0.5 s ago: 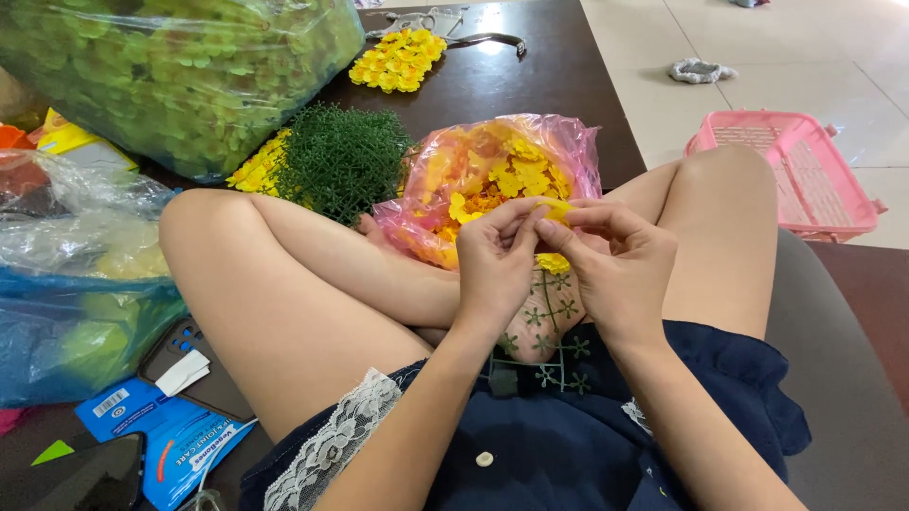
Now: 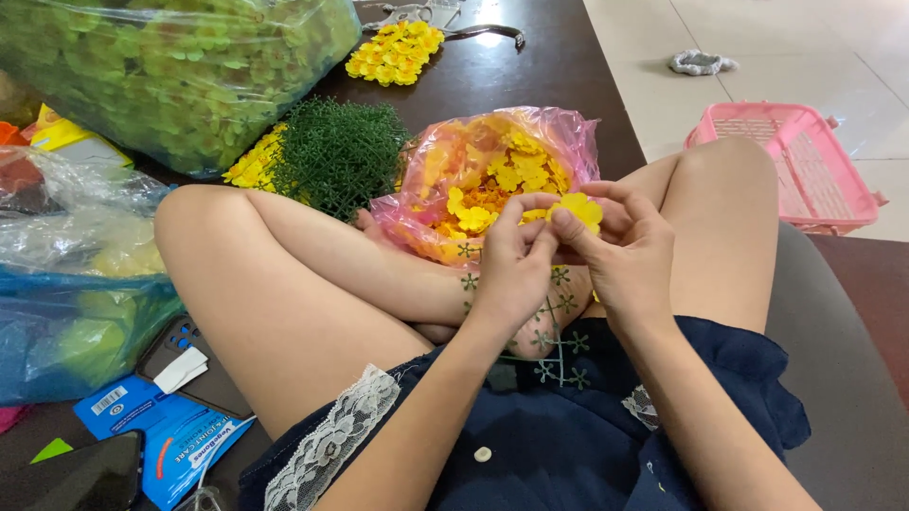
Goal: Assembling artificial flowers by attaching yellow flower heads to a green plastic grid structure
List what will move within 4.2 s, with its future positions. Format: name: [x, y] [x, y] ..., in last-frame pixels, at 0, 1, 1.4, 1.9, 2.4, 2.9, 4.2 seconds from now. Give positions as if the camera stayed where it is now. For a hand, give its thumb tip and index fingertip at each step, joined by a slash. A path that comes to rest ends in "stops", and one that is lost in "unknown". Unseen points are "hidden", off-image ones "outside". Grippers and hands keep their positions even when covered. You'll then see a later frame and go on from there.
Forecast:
yellow flower head: [577, 213] [599, 221] [690, 214] [659, 204] [600, 209] [606, 218] [596, 219]
flat yellow petal piece: hidden hidden [634, 290] [556, 226] [524, 227] [542, 232] [533, 225]
left hand: [551, 225]/[558, 202] [640, 265]/[643, 304] [602, 294]/[620, 275] [563, 246]/[556, 250] [539, 245]/[528, 248] [541, 245]/[536, 247] [555, 242]/[539, 235]
right hand: [557, 206]/[584, 188] [626, 187]/[599, 233] [715, 197]/[688, 205] [629, 202]/[641, 198] [550, 230]/[583, 192] [557, 229]/[596, 202] [553, 224]/[584, 209]

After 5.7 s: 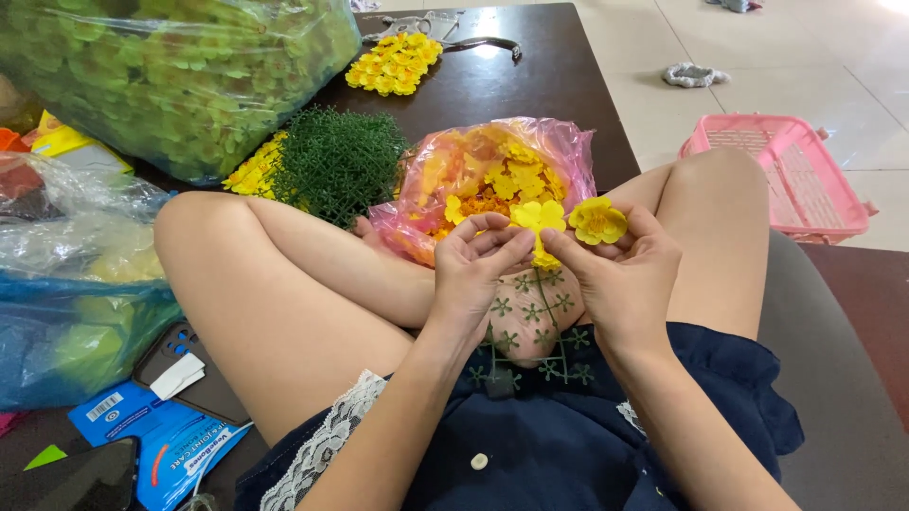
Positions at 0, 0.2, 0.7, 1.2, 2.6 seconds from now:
yellow flower head: [598, 221] [591, 224] [590, 223] [587, 224] [623, 216]
flat yellow petal piece: [537, 217] [534, 221] [532, 222] [526, 222] [492, 231]
left hand: [528, 236]/[506, 223] [528, 237]/[507, 223] [524, 234]/[512, 215] [522, 241]/[497, 221] [474, 226]/[452, 222]
right hand: [544, 236]/[588, 203] [538, 240]/[584, 205] [535, 239]/[579, 208] [537, 239]/[579, 208] [590, 223]/[604, 205]

